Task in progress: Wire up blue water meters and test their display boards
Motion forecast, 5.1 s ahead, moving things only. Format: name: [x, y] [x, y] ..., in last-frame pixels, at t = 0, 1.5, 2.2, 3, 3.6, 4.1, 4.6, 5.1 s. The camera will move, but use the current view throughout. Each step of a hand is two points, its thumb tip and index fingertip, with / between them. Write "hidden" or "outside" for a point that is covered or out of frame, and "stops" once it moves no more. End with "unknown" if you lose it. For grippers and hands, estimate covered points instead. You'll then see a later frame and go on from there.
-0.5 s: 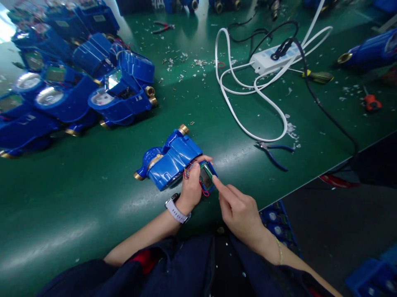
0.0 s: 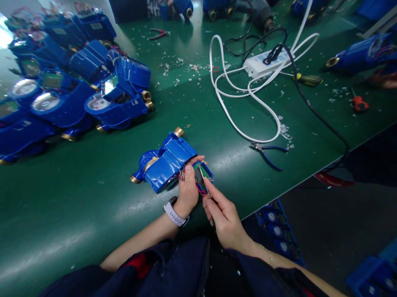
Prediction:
green-handled screwdriver: [208, 198] [231, 174] [217, 181] [209, 189] [208, 188] [219, 183] [218, 179] [209, 189]
right hand: [207, 198]/[202, 178] [232, 177]/[219, 187] [228, 192]/[212, 180] [206, 187]/[200, 170] [206, 186]/[201, 168] [217, 185]/[202, 170] [220, 182]/[201, 171] [208, 186]/[198, 171]

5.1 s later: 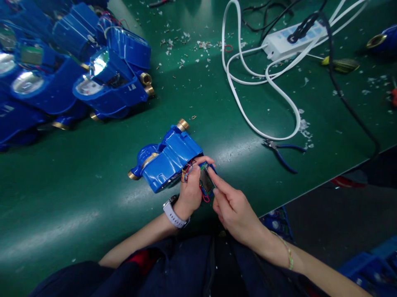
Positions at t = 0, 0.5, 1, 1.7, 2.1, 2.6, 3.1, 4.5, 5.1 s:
blue water meter with brass fittings: [167, 158] [167, 158] [168, 159] [168, 159] [168, 159] [167, 158] [167, 157] [163, 167] [162, 168]
green-handled screwdriver: [215, 191] [212, 192] [233, 190] [243, 191] [240, 186] [233, 191] [239, 187] hidden [245, 192]
right hand: [214, 189]/[203, 170] [209, 187]/[207, 169] [230, 181]/[228, 166] [256, 205]/[238, 190] [266, 203]/[240, 188] [251, 213]/[231, 192] [254, 196]/[233, 186] unknown

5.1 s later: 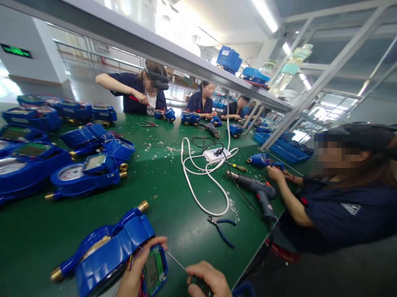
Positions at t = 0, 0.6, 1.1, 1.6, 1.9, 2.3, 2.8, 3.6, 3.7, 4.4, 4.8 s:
blue water meter with brass fittings: [110, 255] [114, 248] [115, 247] [116, 246] [118, 245] [120, 241] [121, 240] [120, 242] stops
blue-cased LCD display board: [154, 271] [154, 267] [154, 267] [154, 268] [156, 267] [155, 267] [155, 266] [157, 265] [156, 266] [160, 259] [159, 260]
green-handled screwdriver: [190, 276] [200, 259] [196, 259] [195, 259] [199, 260] [186, 273] [179, 263] [169, 276] [167, 277] [161, 289] outside
right hand: [190, 285]/[184, 277] [197, 260]/[194, 251] [194, 263]/[191, 253] [194, 263]/[192, 250] [198, 264]/[192, 253] [191, 287]/[178, 266] [184, 276]/[169, 260] [172, 290]/[161, 269] [170, 292]/[161, 269] [159, 286]/[157, 267] [163, 285]/[159, 272]

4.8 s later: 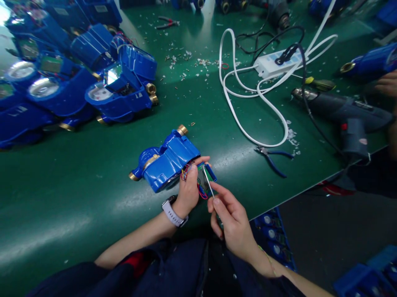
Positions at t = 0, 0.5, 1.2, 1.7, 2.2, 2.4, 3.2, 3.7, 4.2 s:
blue-cased LCD display board: [207, 177] [205, 182] [206, 178] [207, 181] [208, 180] [208, 180] [208, 188] stops
green-handled screwdriver: [215, 203] [227, 183] [216, 184] [216, 189] [214, 188] [214, 186] [245, 223] [246, 196] [243, 190]
left hand: [194, 164]/[208, 160] [197, 167]/[211, 163] [196, 164]/[208, 162] [198, 165]/[210, 160] [196, 166]/[208, 158] [198, 166]/[209, 158] [198, 168]/[216, 166] [201, 171]/[219, 172] [199, 170]/[217, 171]
right hand: [214, 196]/[207, 185] [233, 191]/[213, 183] [225, 199]/[209, 179] [215, 190]/[205, 170] [210, 186]/[206, 163] [212, 185]/[205, 164] [251, 230]/[236, 214] [261, 207]/[243, 196] [266, 200]/[244, 189]

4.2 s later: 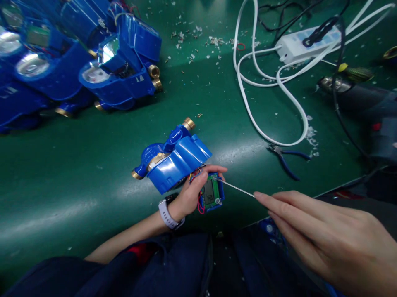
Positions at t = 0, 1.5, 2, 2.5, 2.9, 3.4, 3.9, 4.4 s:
green-handled screwdriver: [256, 197] [240, 199] [239, 196] [239, 190] [241, 188] [244, 190] [242, 198] [245, 198]
left hand: [206, 170]/[225, 171] [206, 172]/[223, 175] [205, 172]/[222, 173] [205, 174]/[222, 176] [204, 174]/[220, 176] [204, 175]/[221, 178] [203, 172]/[222, 174] [204, 173]/[223, 174]
right hand: [285, 213]/[257, 197] [266, 223]/[236, 194] [256, 209]/[233, 194] [254, 198]/[234, 188] [257, 194]/[234, 186] [244, 195]/[227, 187] [241, 197]/[226, 190] [246, 206]/[230, 192]

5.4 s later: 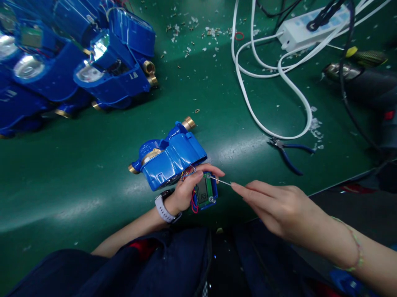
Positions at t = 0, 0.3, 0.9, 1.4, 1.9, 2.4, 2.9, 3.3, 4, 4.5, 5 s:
blue-cased LCD display board: [205, 191] [205, 190] [207, 188] [209, 186] [210, 189] [211, 186] [213, 184] [214, 183] [214, 193] [213, 196] [209, 202]
green-handled screwdriver: [238, 188] [237, 190] [234, 194] [229, 200] [224, 189] [220, 185] [221, 188] [221, 186] [253, 167] [229, 170] [231, 177]
left hand: [203, 170]/[222, 176] [202, 168]/[221, 175] [200, 168]/[221, 169] [198, 166]/[219, 165] [204, 169]/[222, 165] [204, 167]/[221, 161] [205, 165]/[221, 160] [205, 163]/[220, 159] [206, 172]/[224, 160] [209, 174]/[224, 162] [208, 176]/[230, 168]
right hand: [253, 197]/[231, 187] [242, 199]/[226, 189] [234, 198]/[221, 187] [228, 203]/[220, 189] [226, 192]/[211, 170] [227, 191]/[212, 169] [225, 188]/[212, 167] [228, 188]/[215, 165] [244, 167]/[239, 152] [214, 178]/[215, 179] [220, 181]/[213, 179]

